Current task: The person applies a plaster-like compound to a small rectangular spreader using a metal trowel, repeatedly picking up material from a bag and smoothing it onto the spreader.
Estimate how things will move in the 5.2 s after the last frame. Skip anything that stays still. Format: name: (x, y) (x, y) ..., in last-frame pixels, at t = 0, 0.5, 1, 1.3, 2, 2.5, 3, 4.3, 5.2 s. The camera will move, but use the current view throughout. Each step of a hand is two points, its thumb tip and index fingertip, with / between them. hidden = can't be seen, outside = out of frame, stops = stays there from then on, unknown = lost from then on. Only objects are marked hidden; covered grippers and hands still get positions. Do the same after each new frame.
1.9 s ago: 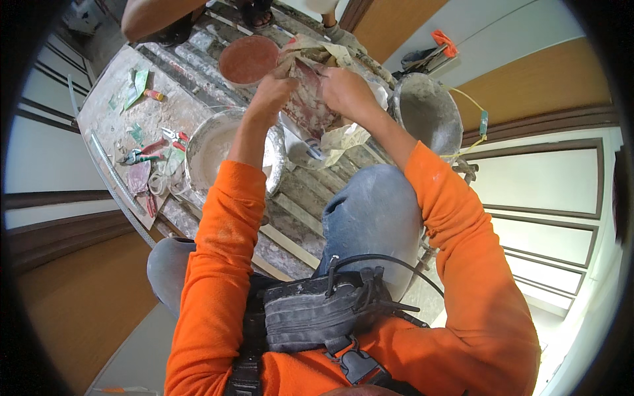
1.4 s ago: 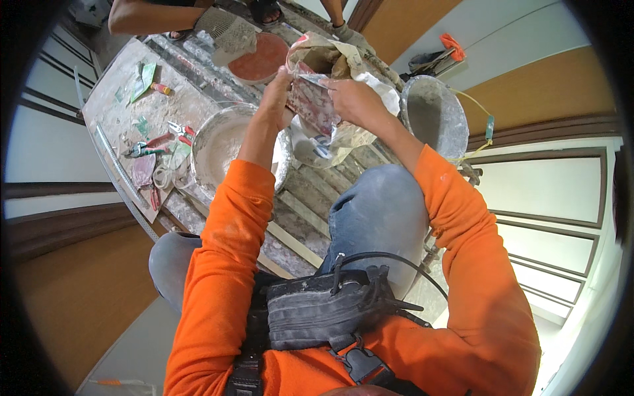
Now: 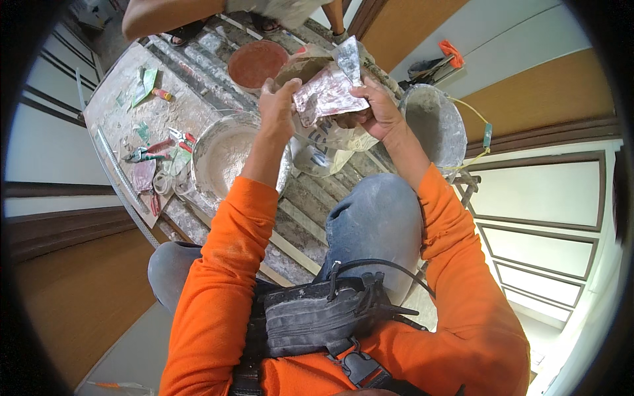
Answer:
red plastic spreader: (327, 94) (307, 78) (291, 74) (322, 92) (307, 103) (316, 106) (322, 105) (316, 86) (68, 191)
metal putty knife with red handle: (349, 61) (345, 67) (340, 99) (337, 72) (320, 92) (324, 86) (343, 68) (360, 75) (171, 146)
left hand: (299, 80)/(278, 77) (305, 85)/(311, 82) (297, 86)/(301, 86) (325, 101)/(327, 98) (300, 93)/(312, 76) (311, 99)/(317, 85) (309, 95)/(315, 83) (313, 84)/(317, 73) (37, 186)/(39, 170)
right hand: (353, 88)/(348, 78) (357, 83)/(352, 69) (360, 115)/(348, 103) (356, 89)/(344, 79) (346, 105)/(332, 95) (348, 98)/(335, 88) (355, 81)/(344, 73) (374, 94)/(375, 84) (191, 137)/(185, 127)

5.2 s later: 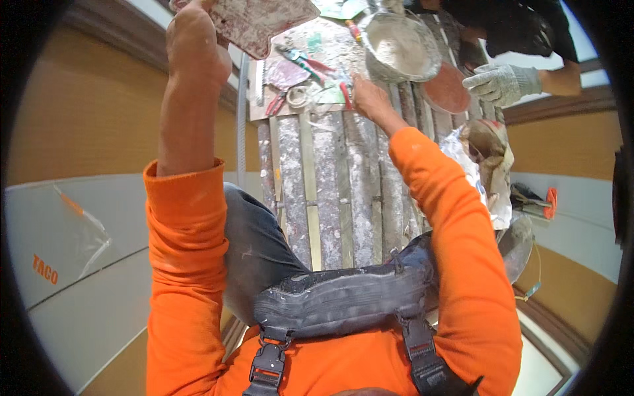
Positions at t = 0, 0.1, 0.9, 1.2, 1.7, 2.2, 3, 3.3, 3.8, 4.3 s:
red plastic spreader: (260, 20) (250, 20) (233, 28) (230, 21) (235, 27) (190, 12) (301, 45) (341, 74) (327, 97) (307, 92)
red utility knife: (274, 105) (274, 105) (274, 105) (282, 91) (283, 89) (313, 85) outside (399, 13) (373, 36) (345, 39)
left hand: outside outside (207, 9)/(214, 9) (195, 11)/(207, 8) (197, 17)/(216, 9) (193, 8)/outside (321, 12)/(361, 41) (389, 47)/(409, 42) (341, 20)/(360, 30) (327, 19)/(349, 25)
right hand: (363, 91)/(364, 78) (360, 87)/(363, 72) (294, 107)/(299, 108) (290, 107)/(288, 103) (294, 111)/(290, 102) (318, 80)/(320, 85) outside (370, 39)/(390, 31) (385, 49)/(376, 36) (357, 53)/(349, 28)

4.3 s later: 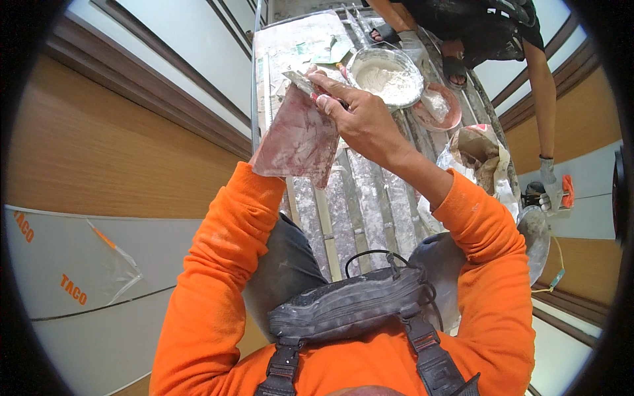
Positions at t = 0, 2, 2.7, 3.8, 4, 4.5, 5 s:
red plastic spreader: (297, 137) (273, 122) (280, 139) (291, 139) (302, 130) (302, 136) (320, 146)
red utility knife: (309, 89) (260, 139) (287, 102) (334, 72) (357, 89) (329, 113) (337, 100)
left hand: (301, 72)/(319, 74) (298, 61)/(298, 69) (293, 63)/(306, 68) (311, 66)/(329, 75) (299, 62)/(308, 71) (291, 64)/(293, 76) (314, 64)/(315, 81)
right hand: (324, 97)/(316, 78) (279, 156)/(262, 132) (292, 125)/(285, 98) (354, 79)/(349, 65) (358, 91)/(358, 79) (338, 118)/(334, 108) (347, 106)/(347, 97)

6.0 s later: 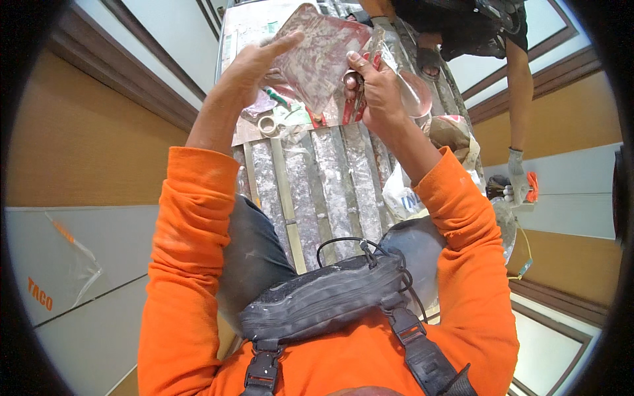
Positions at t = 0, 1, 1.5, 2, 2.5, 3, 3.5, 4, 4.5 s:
red plastic spreader: (319, 54) (312, 39) (309, 34) (316, 38) (312, 37) (303, 37) (300, 32) (305, 39) (305, 38)
red utility knife: (363, 84) (368, 52) (323, 68) (315, 86) (306, 88) (301, 89) (352, 44) (339, 55) (338, 64)
left hand: (296, 33)/(277, 33) (292, 33)/(304, 37) (291, 33)/(299, 34) (293, 33)/(303, 33) (295, 24)/(308, 18) (290, 22)/(305, 13) (279, 29)/(291, 30) (288, 39)/(296, 38) (289, 38)/(298, 40)
right hand: (352, 55)/(354, 61) (351, 55)/(352, 62) (330, 72)/(333, 77) (326, 79)/(328, 84) (316, 87)/(319, 91) (308, 94)/(309, 98) (351, 61)/(352, 60) (349, 68)/(350, 63) (350, 70)/(351, 69)

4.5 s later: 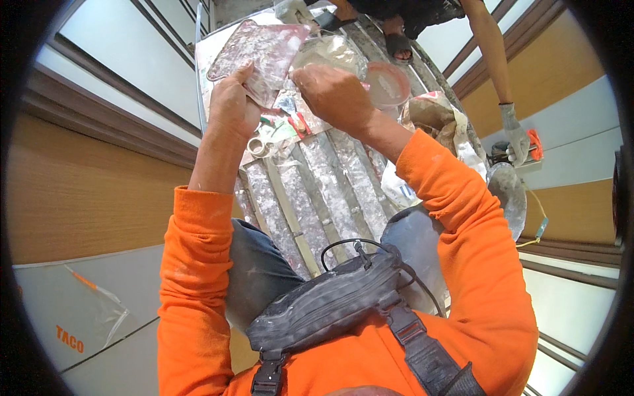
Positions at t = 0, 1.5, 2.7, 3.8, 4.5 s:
red plastic spreader: (262, 57) (273, 57) (294, 63) (299, 57) (280, 39)
red utility knife: (297, 73) (363, 76) (361, 67) (351, 35) (333, 35)
left hand: (246, 62)/(256, 61) (252, 62)/(259, 59) (260, 53)/(267, 39) (285, 68)/(294, 49) (280, 68)/(301, 50)
right hand: (309, 76)/(310, 75) (346, 42)/(343, 35) (338, 35)/(337, 38) (351, 41)/(357, 41) (341, 52)/(342, 40)

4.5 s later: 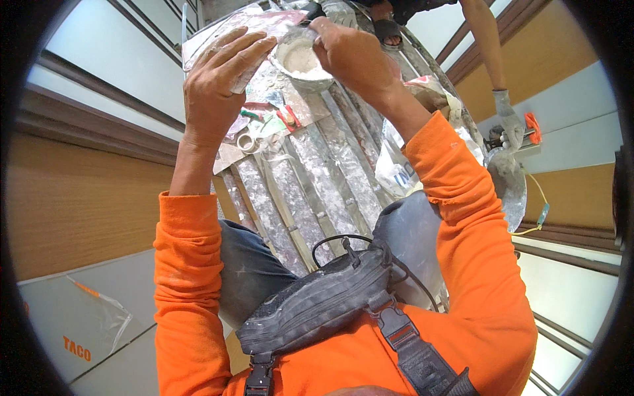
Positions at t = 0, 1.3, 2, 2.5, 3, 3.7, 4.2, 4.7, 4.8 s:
red plastic spreader: (253, 32) (266, 65) (258, 56) (269, 59) (288, 61) (270, 77) (272, 80) (261, 57) (257, 62)
red utility knife: (311, 24) (308, 25) (304, 31) (344, 61) (346, 67) (311, 93) (309, 95) (329, 88) (317, 97)
left hand: (256, 61)/(275, 41) (251, 54)/(254, 48) (235, 50)/(242, 50) (243, 53)/(247, 49) (270, 55)/(273, 52) (272, 62)/(280, 56) (274, 62)/(284, 54) (261, 62)/(265, 52) (260, 62)/(267, 52)
right hand: (320, 40)/(321, 28) (315, 36)/(303, 14) (291, 37)/(297, 33) (322, 22)/(324, 24) (323, 22)/(330, 21) (278, 48)/(287, 45) (271, 56)/(277, 53) (286, 49)/(291, 50) (274, 57)/(279, 56)

